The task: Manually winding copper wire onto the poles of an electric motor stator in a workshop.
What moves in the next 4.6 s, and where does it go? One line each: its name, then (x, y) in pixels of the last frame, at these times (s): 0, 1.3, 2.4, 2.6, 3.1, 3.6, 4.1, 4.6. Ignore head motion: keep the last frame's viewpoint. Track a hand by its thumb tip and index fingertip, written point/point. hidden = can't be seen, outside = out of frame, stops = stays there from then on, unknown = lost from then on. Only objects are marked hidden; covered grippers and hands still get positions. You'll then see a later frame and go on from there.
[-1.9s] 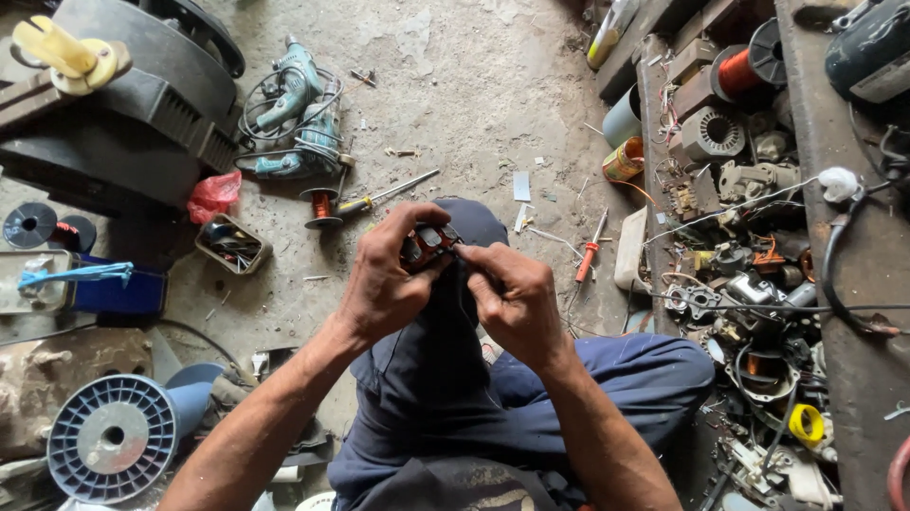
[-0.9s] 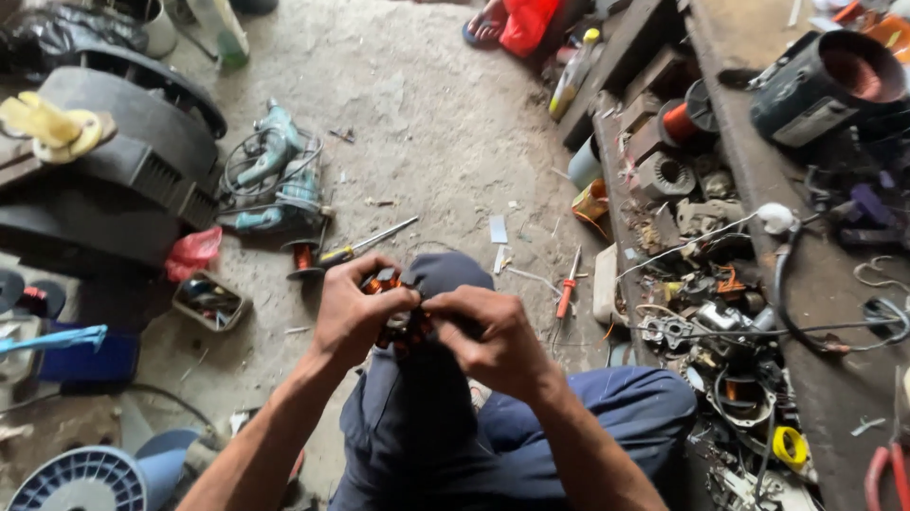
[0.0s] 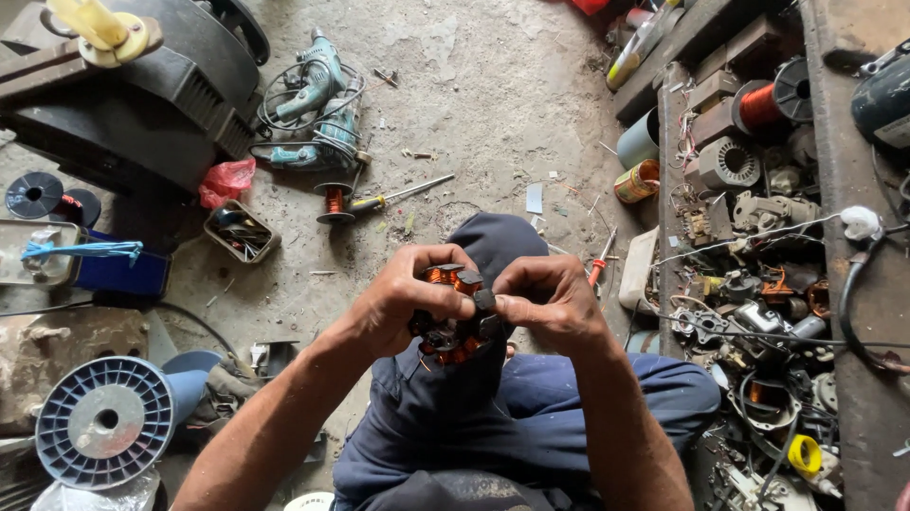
motor stator with copper coils: (455, 312) (464, 293) (443, 255) (441, 266) (457, 305) (459, 317) (456, 324) (466, 314)
thin copper wire strand: (496, 299) (494, 284) (477, 263) (471, 262) (497, 288) (499, 305) (498, 303) (499, 294)
left hand: (479, 312)/(485, 287) (496, 317)/(484, 257) (476, 253)/(450, 228) (474, 254)/(454, 239) (476, 288)/(480, 275) (477, 316)/(483, 292) (478, 326)/(475, 297) (490, 337)/(487, 274)
right hand: (489, 307)/(496, 307) (502, 284)/(497, 284) (481, 265)/(472, 261) (485, 273)/(472, 267) (492, 293)/(492, 292) (498, 314)/(503, 314) (500, 311)/(499, 313) (507, 286)/(501, 292)

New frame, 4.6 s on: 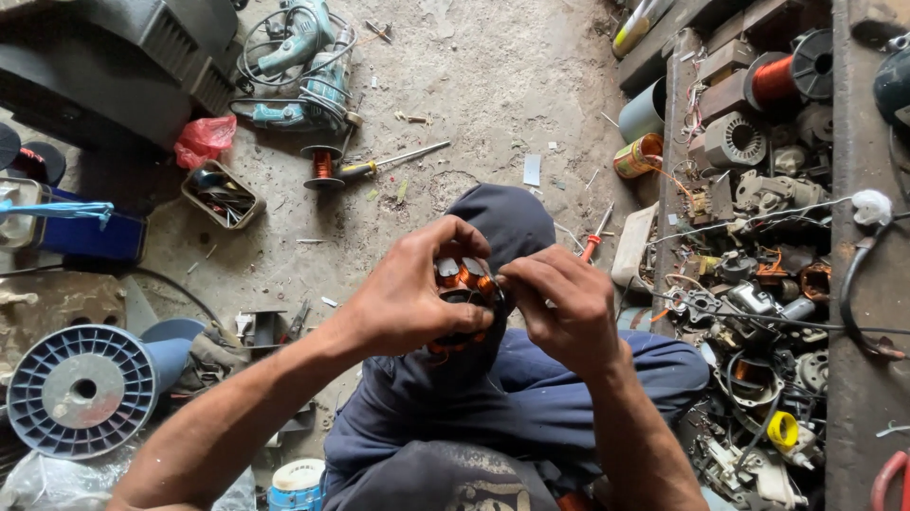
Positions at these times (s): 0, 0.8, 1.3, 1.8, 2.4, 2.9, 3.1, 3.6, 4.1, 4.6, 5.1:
motor stator with copper coils: (462, 297) (445, 246) (438, 279) (454, 305) (452, 319) (468, 285) (476, 256) (459, 236) (443, 258) (460, 290) (463, 294)
thin copper wire strand: (498, 277) (482, 257) (479, 272) (492, 286) (495, 298) (507, 277) (509, 273) (496, 249) (480, 254) (502, 266) (505, 274)
left hand: (488, 321)/(485, 254) (479, 265)/(458, 219) (462, 257)/(458, 245) (466, 288)/(474, 278) (476, 329)/(475, 294) (504, 317)/(505, 223) (496, 279)/(504, 200) (502, 259)/(486, 213) (478, 244)/(462, 229) (466, 264)/(482, 249) (471, 275)/(482, 264)
right hand: (506, 268)/(500, 275) (487, 266)/(476, 262) (487, 279)/(483, 275) (486, 292)/(489, 290) (491, 299)/(497, 301) (515, 273)/(508, 274) (516, 267)/(504, 260) (504, 258)/(493, 251) (494, 263)/(481, 258) (505, 274)/(504, 268) (502, 281)/(503, 279)

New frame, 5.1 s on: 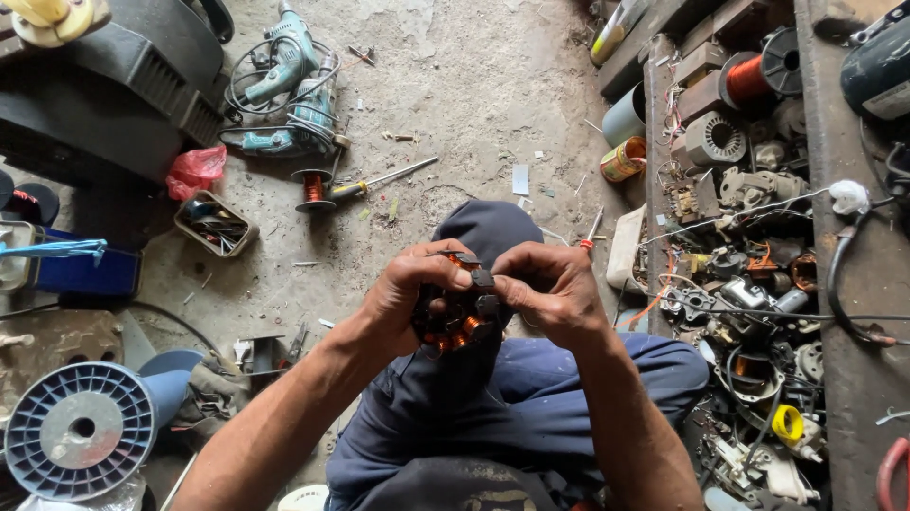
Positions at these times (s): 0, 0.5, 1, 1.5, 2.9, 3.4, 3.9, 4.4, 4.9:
motor stator with copper coils: (455, 301) (458, 316) (466, 266) (457, 237) (446, 284) (453, 285) (447, 249) (445, 270) (450, 296)
thin copper wire strand: (495, 280) (500, 293) (502, 265) (492, 245) (491, 275) (491, 277) (489, 263) (489, 270) (495, 288)
left hand: (461, 282)/(472, 271) (490, 325)/(482, 285) (489, 279)/(481, 218) (485, 255)/(472, 195) (468, 277)/(475, 249) (475, 309)/(469, 263) (472, 270)/(462, 231) (474, 270)/(458, 234) (480, 307)/(474, 264)
right hand: (493, 287)/(494, 285) (498, 291)/(494, 291) (517, 283)/(498, 265) (497, 256)/(491, 249) (485, 279)/(486, 277) (500, 266)/(495, 273) (496, 273)/(487, 268) (491, 274)/(484, 270) (490, 292)/(496, 293)

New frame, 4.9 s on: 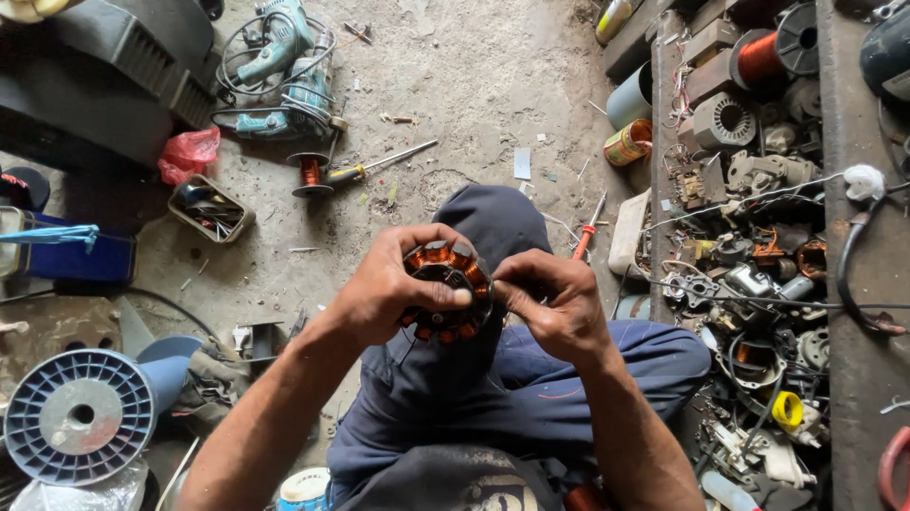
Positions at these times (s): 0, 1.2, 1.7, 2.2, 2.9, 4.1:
motor stator with copper coils: (446, 291) (454, 273) (461, 311) (470, 309) (466, 279) (469, 291)
thin copper wire strand: (493, 282) (502, 282) (509, 301) (515, 303) (511, 302) (501, 291)
left hand: (477, 303)/(472, 258) (490, 284)/(474, 238) (494, 344)/(492, 290) (495, 342)/(500, 295) (491, 301)/(485, 258) (468, 309)/(490, 301)
right hand: (489, 287)/(495, 288) (509, 291)/(500, 283) (503, 308)/(507, 305) (521, 290)/(519, 293) (519, 313)/(509, 307) (509, 295)/(505, 295)

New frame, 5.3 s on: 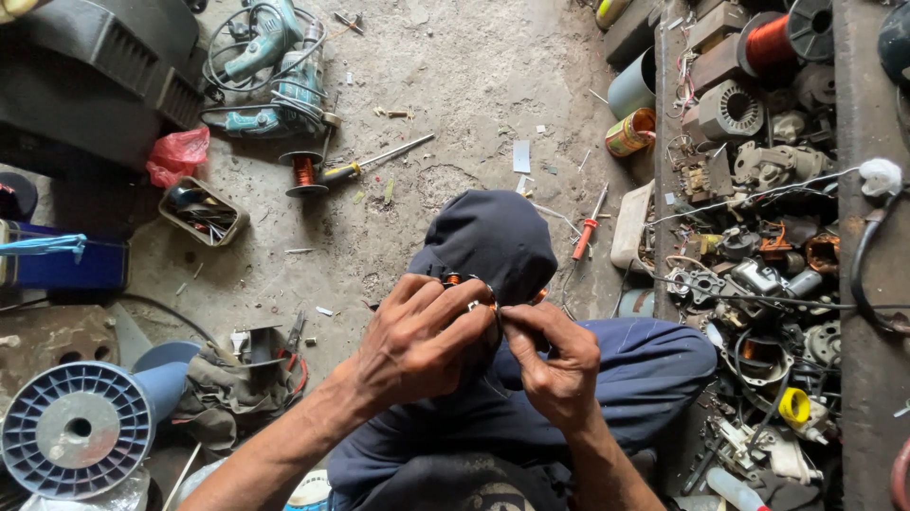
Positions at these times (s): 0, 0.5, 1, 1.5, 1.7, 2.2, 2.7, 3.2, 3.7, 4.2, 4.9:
motor stator with copper coils: (462, 309) (468, 322) (451, 270) (448, 253) (443, 245) (439, 269) (465, 282) (456, 252) (446, 263) (453, 292) (470, 246)
thin copper wire strand: (499, 309) (502, 315) (497, 277) (492, 260) (490, 258) (494, 281) (508, 280) (499, 266) (492, 267) (502, 283) (513, 257)
left hand: (480, 328)/(490, 308) (470, 344)/(493, 255) (491, 299)/(469, 237) (490, 282)/(465, 218) (485, 267)/(459, 222) (475, 281)/(458, 232) (491, 305)/(485, 262) (478, 266)/(473, 230) (476, 260)/(459, 228) (466, 284)/(475, 248) (500, 267)/(499, 226)
right hand: (508, 328)/(505, 313) (507, 333)/(505, 318) (500, 284)/(495, 275) (500, 261)/(490, 258) (497, 262)/(488, 261) (497, 286)/(499, 286) (514, 268)/(511, 276) (513, 277)/(497, 271) (503, 280)/(488, 268) (503, 282)/(503, 280) (517, 258)/(509, 260)

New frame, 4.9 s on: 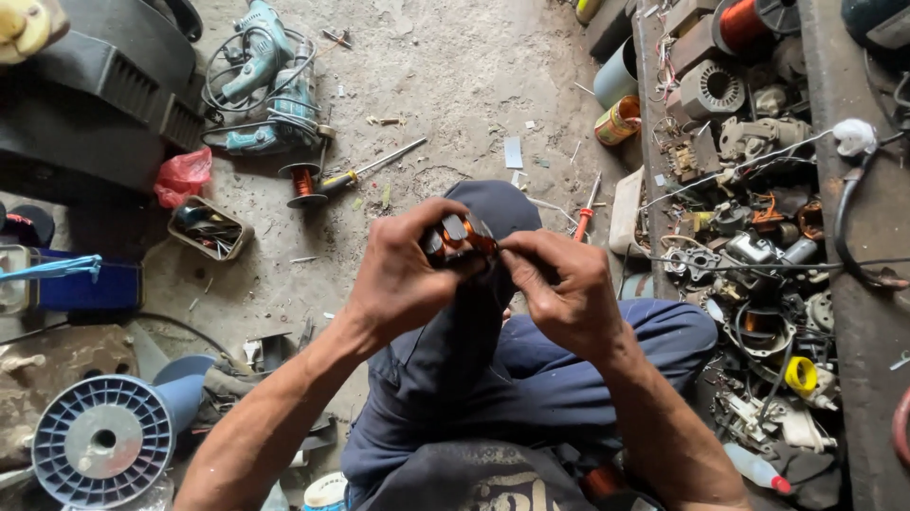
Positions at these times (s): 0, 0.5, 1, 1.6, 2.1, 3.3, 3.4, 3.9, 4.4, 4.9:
motor stator with copper coils: (458, 241) (450, 227) (446, 263) (468, 277) (459, 266) (469, 277) (468, 273) (455, 295) (461, 314) (464, 288)
thin copper wire strand: (499, 248) (496, 247) (495, 266) (509, 273) (507, 278) (511, 289) (510, 289) (505, 305) stops
left hand: (488, 260)/(483, 220) (483, 248)/(470, 206) (484, 267)/(469, 227) (497, 298)/(489, 258) (495, 279)/(480, 238) (491, 300)/(489, 263) (493, 293)/(486, 256) (491, 301)/(477, 259) (494, 344)/(486, 301) (493, 309)/(483, 271)
right hand: (503, 249)/(496, 251) (505, 254)/(496, 249) (492, 272)/(488, 270) (512, 263)/(512, 268) (514, 286)/(504, 281) (516, 286)/(510, 292) (519, 291)/(508, 290) (504, 315)/(505, 304) (501, 295)/(500, 298) (512, 302)/(507, 300)

